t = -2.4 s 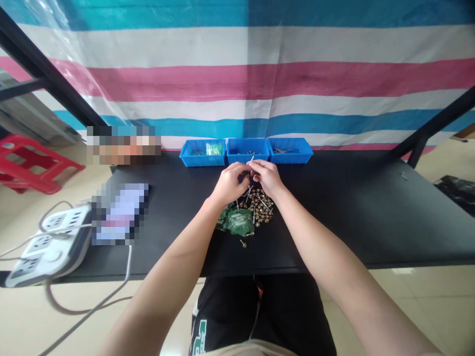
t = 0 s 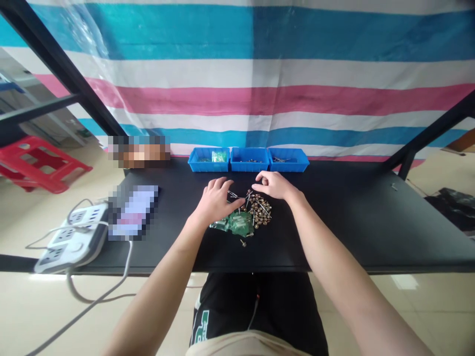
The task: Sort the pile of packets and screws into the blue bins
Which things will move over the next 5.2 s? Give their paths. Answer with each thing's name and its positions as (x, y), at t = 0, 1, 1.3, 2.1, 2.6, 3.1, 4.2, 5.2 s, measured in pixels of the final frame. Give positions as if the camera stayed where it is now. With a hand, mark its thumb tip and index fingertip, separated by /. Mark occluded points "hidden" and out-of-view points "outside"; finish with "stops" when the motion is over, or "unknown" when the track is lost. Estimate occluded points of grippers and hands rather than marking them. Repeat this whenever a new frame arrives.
green plastic packet: (240, 223) (249, 210) (247, 211) stops
pile of metal screws: (259, 209) (254, 200) stops
left hand: (243, 200)/(233, 182) (258, 223)/(243, 188) (253, 219)/(252, 184) (243, 190)/(247, 192) (241, 189)/(246, 189) (242, 181)/(244, 183) (245, 172)/(245, 174) (236, 175)/(237, 173)
right hand: (251, 187)/(254, 182) (240, 176)/(230, 176) (259, 169)/(245, 172) (248, 184)/(247, 187) (248, 184)/(246, 187) (245, 185)/(243, 186) (246, 177)/(244, 176) (249, 176)/(253, 158)

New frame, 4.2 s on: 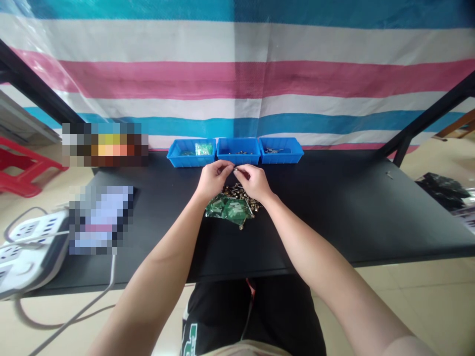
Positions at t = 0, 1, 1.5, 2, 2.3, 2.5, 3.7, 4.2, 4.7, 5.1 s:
small metal screw: hidden hidden hidden hidden hidden (231, 184) (233, 170) (231, 166) (236, 158) hidden
left hand: (233, 167)/(234, 168) (224, 170)/(225, 167) (221, 174)/(225, 172) (219, 181)/(225, 184) (219, 185)/(224, 184) (221, 184)/(223, 185) (232, 169)/(231, 172) (227, 166)/(227, 168) (227, 167)/(227, 161) (218, 165)/(223, 160)
right hand: (235, 172)/(232, 171) (238, 171)/(242, 150) (241, 171)/(241, 152) (239, 179)/(234, 181) (236, 184)/(232, 183) (235, 184)/(233, 185) (235, 173)/(234, 177) (235, 177)/(233, 165) (239, 175)/(235, 155) (245, 172)/(248, 147)

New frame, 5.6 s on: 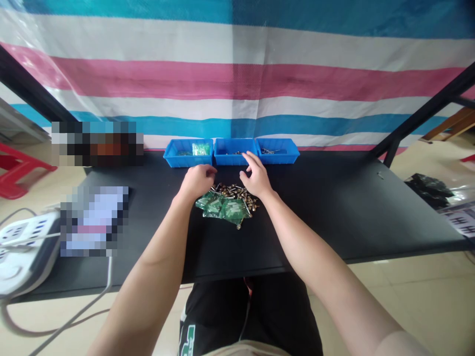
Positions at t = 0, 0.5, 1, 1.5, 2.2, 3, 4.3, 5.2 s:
silver screw: hidden hidden hidden hidden hidden hidden (215, 188) (230, 170)
left hand: (212, 175)/(218, 173) (218, 185)/(224, 185) (222, 176)/(225, 176) (229, 176)/(227, 176) (227, 173)/(226, 170) (218, 173)/(221, 169) (219, 181)/(219, 182) (230, 173)/(229, 171)
right hand: (242, 172)/(240, 153) (238, 175)/(232, 168) (231, 180)/(223, 173) (230, 175)/(226, 175) (231, 178)/(225, 169) unknown

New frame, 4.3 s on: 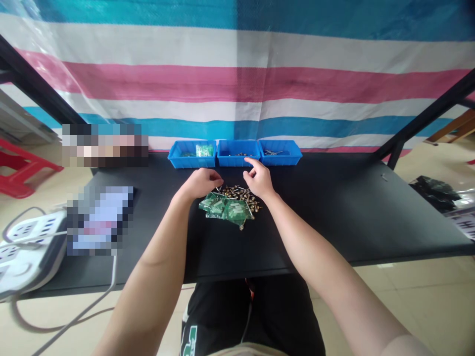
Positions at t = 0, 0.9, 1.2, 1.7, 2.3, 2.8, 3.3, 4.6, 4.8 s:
silver screw: (218, 189) (233, 171) (231, 168) (240, 154) hidden hidden hidden hidden hidden
left hand: (222, 181)/(222, 183) (233, 174)/(232, 172) (231, 172)/(230, 169) (226, 172)/(226, 162) (224, 173)/(228, 171) (223, 174)/(227, 172) (223, 173)/(227, 172) (222, 180)/(229, 180) (224, 181)/(231, 179)
right hand: (245, 172)/(241, 160) (236, 174)/(230, 171) (236, 176)/(227, 166) (242, 175)/(239, 151) (248, 172)/(252, 148) (254, 171)/(250, 167) (253, 167)/(250, 165) (237, 186)/(232, 184) (236, 186)/(233, 187)

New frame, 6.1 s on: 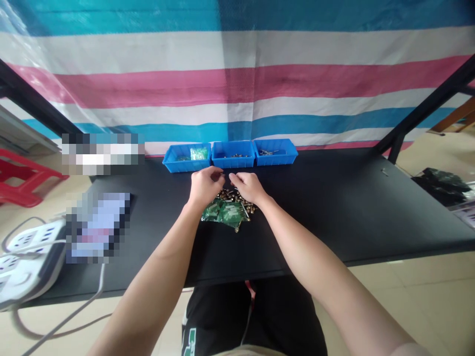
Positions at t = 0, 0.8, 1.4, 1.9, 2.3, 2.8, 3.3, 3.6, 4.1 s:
short metal screw: (223, 174) (215, 155) hidden hidden hidden hidden hidden hidden hidden
short metal screw: hidden hidden (227, 188) (230, 175) (238, 171) (224, 169) hidden hidden hidden
left hand: (222, 176)/(223, 172) (216, 157)/(217, 153) (220, 176)/(222, 172) (227, 177)/(231, 173) (236, 176)/(239, 168) (224, 169)/(225, 165) (219, 170)/(217, 149) (223, 174)/(221, 154) (218, 181)/(224, 180)
right hand: (228, 174)/(233, 188) (228, 176)/(233, 190) (227, 190)/(226, 191) (231, 179)/(229, 179) (235, 173)/(234, 171) (227, 178)/(230, 177) (225, 179)/(228, 182) (225, 180)/(228, 185) (232, 184)/(227, 183)

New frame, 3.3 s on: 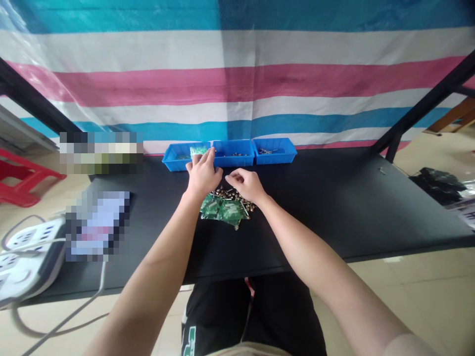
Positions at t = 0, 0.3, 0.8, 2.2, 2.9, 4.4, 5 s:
left hand: (219, 168)/(217, 147) (223, 173)/(220, 152) (218, 180)/(224, 178) (222, 184)/(225, 186) (228, 173)/(228, 173) (218, 176)/(223, 176) (224, 190)/(228, 192)

